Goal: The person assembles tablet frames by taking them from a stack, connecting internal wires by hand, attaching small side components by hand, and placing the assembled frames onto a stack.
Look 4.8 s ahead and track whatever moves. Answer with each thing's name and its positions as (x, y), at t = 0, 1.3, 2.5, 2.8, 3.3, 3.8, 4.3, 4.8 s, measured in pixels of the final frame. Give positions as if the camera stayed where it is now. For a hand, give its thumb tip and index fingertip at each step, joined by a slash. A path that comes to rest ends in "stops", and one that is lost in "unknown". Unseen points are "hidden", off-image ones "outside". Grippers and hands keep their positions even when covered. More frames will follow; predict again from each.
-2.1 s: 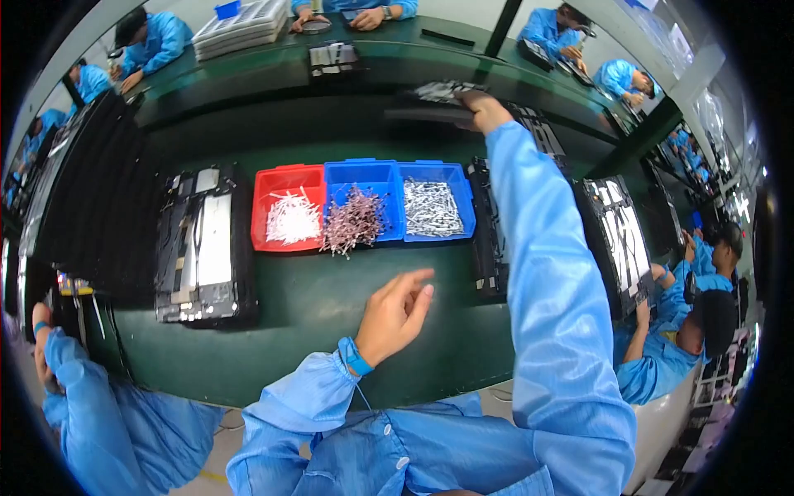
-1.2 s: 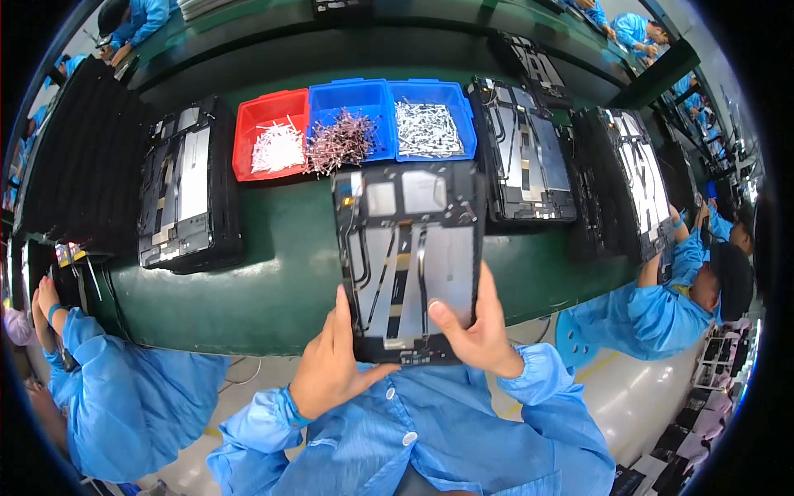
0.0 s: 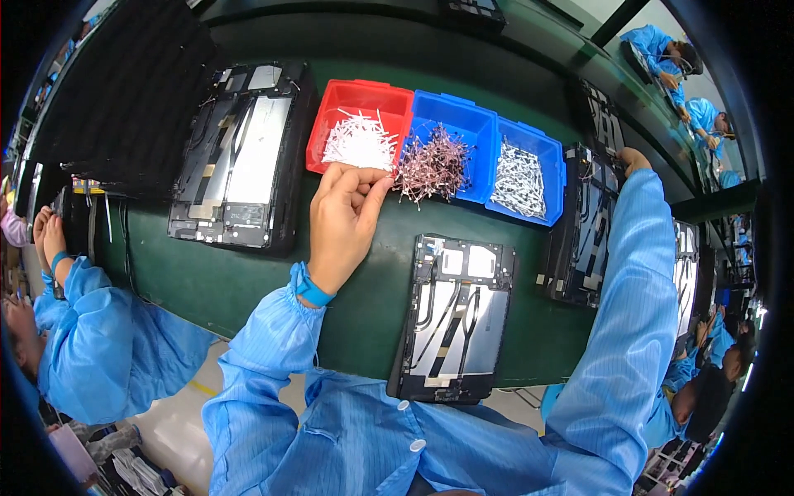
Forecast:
black tablet frame: (603, 122) (469, 329) (456, 337) stops
small thin wire: hidden (388, 268) (433, 322) (428, 317) (420, 295) (419, 295) (415, 295) (426, 292)
left hand: (385, 183)/(382, 175) (372, 265)/(375, 260) (424, 325)/(421, 317) (411, 315)/(421, 308) (408, 294)/(404, 286) (408, 293)/(403, 288) (402, 296)/(398, 289) (417, 293)/(410, 283)
right hand: (617, 153)/(620, 158) (487, 398)/(493, 368) (443, 341)/(446, 323) (441, 328)/(447, 320) (437, 305)/(440, 299) (434, 308)/(443, 304) (434, 309)/(438, 301) (444, 305)/(451, 302)

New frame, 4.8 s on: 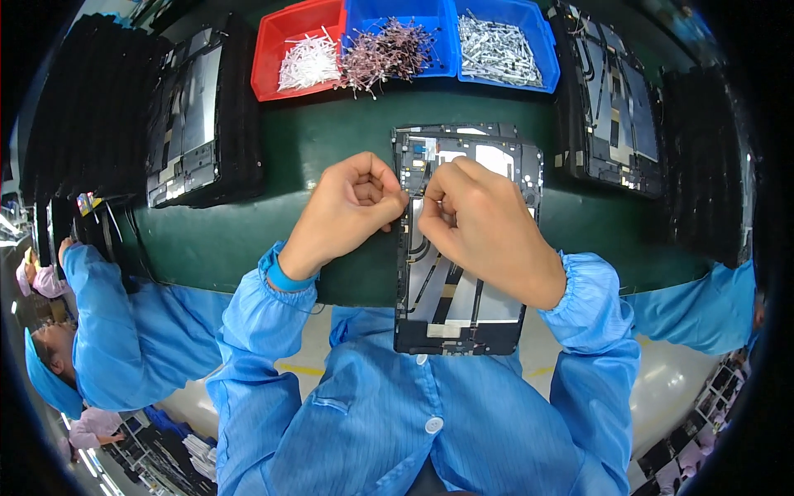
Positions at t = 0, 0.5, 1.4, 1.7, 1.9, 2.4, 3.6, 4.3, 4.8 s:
black tablet frame: (465, 244) (465, 244) (465, 244) (465, 244) (465, 244) (465, 244) (421, 100) (474, 94) (479, 99)
small silver side strip: hidden (468, 55) (432, 188) (429, 183) (419, 186) (505, 178) (658, 268) (592, 287) (583, 283)
left hand: (404, 200)/(394, 191) (405, 193)/(396, 188) (417, 165)/(418, 175) (408, 168)/(423, 180) (399, 162)/(419, 181) (288, 64)/(278, 49) (460, 224)/(469, 201) (457, 182)/(474, 101) (462, 187)/(477, 101)
right hand: (434, 207)/(442, 201) (477, 64)/(475, 56) (449, 202)/(443, 174) (444, 189)/(441, 174) (439, 194)/(437, 184) (513, 173)/(512, 172) (685, 259)/(660, 242) (610, 291)/(605, 267) (599, 283)/(600, 270)

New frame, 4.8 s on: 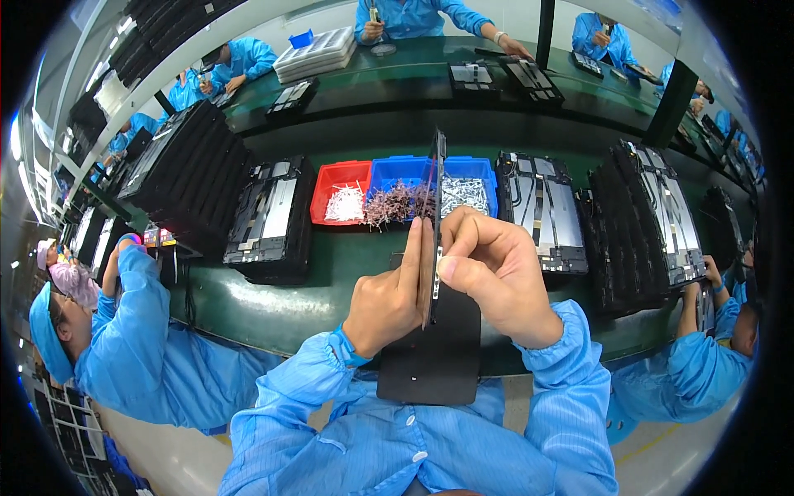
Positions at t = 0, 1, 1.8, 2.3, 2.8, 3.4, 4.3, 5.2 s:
black tablet frame: (434, 227) (443, 234) (439, 305) (443, 330) (490, 301) (567, 201) (539, 207) (539, 207)
left hand: (422, 276)/(419, 224) (430, 285)/(422, 226) (409, 325)/(422, 303) (402, 330)/(387, 294) (395, 309)/(390, 274) (361, 230)/(357, 224) (390, 304)/(387, 294) (386, 290)/(384, 294)
right hand: (442, 269)/(451, 271) (454, 261)/(459, 253) (497, 306)/(503, 261) (487, 332)/(498, 308) (533, 310)/(543, 282) (594, 197)/(591, 191) (403, 306)/(402, 299) (404, 294)/(407, 290)

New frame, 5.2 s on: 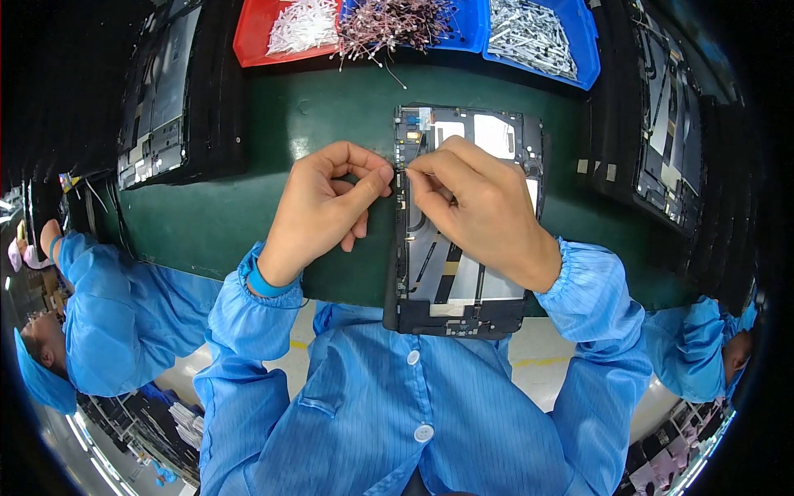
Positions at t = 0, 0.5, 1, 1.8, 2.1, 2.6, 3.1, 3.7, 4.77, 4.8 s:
black tablet frame: (465, 226) (465, 226) (465, 226) (465, 226) (466, 226) (464, 226) (455, 248) stops
left hand: (388, 173)/(382, 175) (388, 173)/(380, 179) (387, 175)/(381, 180) (402, 169)/(385, 163) (409, 165)/(392, 159) (414, 179)/(400, 125) (385, 137)/(379, 133) (379, 138)/(381, 135) (407, 170)/(416, 179) (408, 175)/(416, 183)
right hand: (421, 184)/(427, 179) (417, 184)/(428, 178) (419, 183)/(423, 177) (442, 177)/(450, 176) (463, 116)/(475, 110) (520, 242)/(542, 201) (525, 70)/(521, 39) (524, 29)/(534, 28) (452, 191)/(450, 179) (452, 197)/(450, 185)

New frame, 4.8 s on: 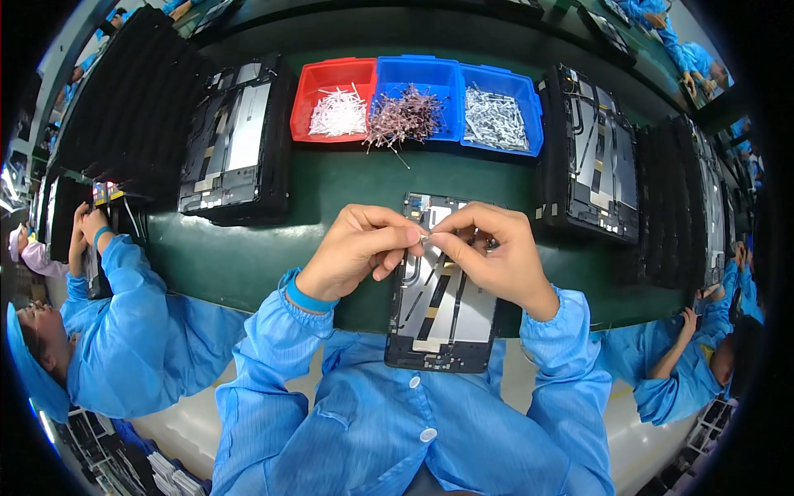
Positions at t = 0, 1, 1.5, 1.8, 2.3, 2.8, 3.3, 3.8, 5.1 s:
black tablet frame: (444, 285) (446, 303) (437, 198) (429, 196) (429, 200) (428, 204) (434, 209) (409, 176) (599, 164)
small silver side strip: (426, 236) (475, 263) (465, 294) (451, 277) (452, 288) (453, 293) (464, 295) hidden hidden
left hand: (412, 225)/(417, 232) (446, 290)/(453, 279) (429, 249)/(393, 188) (411, 251)/(407, 223) (415, 255)/(413, 233) (415, 255)/(407, 223) (420, 253)/(407, 206) (426, 250)/(422, 217) (571, 178)/(561, 169)
right hand: (441, 238)/(439, 231) (486, 258)/(488, 259) (476, 293)/(479, 286) (460, 275)/(461, 271) (456, 288)/(467, 285) (458, 289)/(467, 289) (469, 275)/(474, 260) (573, 258)/(599, 204) (634, 226)/(619, 210)

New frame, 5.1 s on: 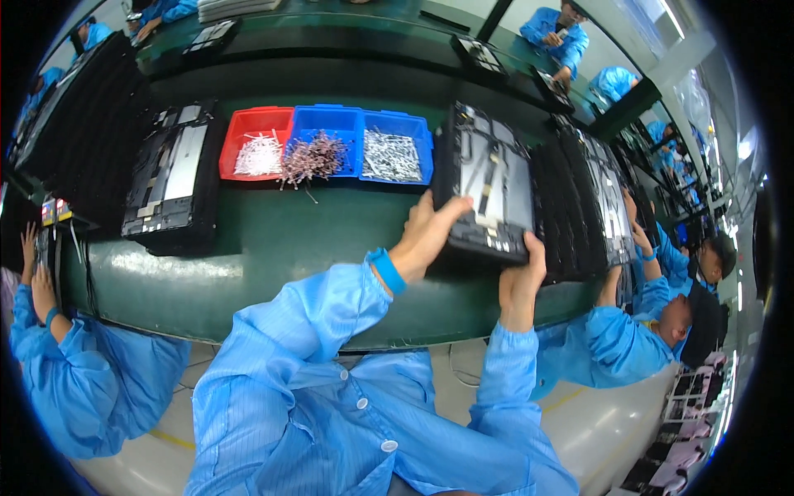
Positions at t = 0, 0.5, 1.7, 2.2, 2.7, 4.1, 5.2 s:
black tablet frame: (491, 184) (374, 190) (124, 132) stops
stack of tablet frames and foam pads: (481, 201) (378, 215) (151, 152) stops
black tablet frame: (603, 192) (603, 192) (614, 206) (629, 194) (481, 281) (382, 281) (382, 281)
small thin wire: hidden hidden hidden hidden (311, 194) (343, 266) (340, 241)
left hand: (463, 198)/(456, 193) (304, 284)/(273, 207) (132, 298)/(137, 285) (300, 224)/(302, 219) (306, 193)/(304, 189) (337, 271)/(344, 260) (328, 243)/(327, 238)
right hand: (530, 232)/(515, 222) (460, 316)/(438, 248) (639, 251)/(626, 260) (661, 243)/(651, 232) (560, 332)/(547, 315) (370, 286)/(373, 247) (354, 245)/(357, 242)

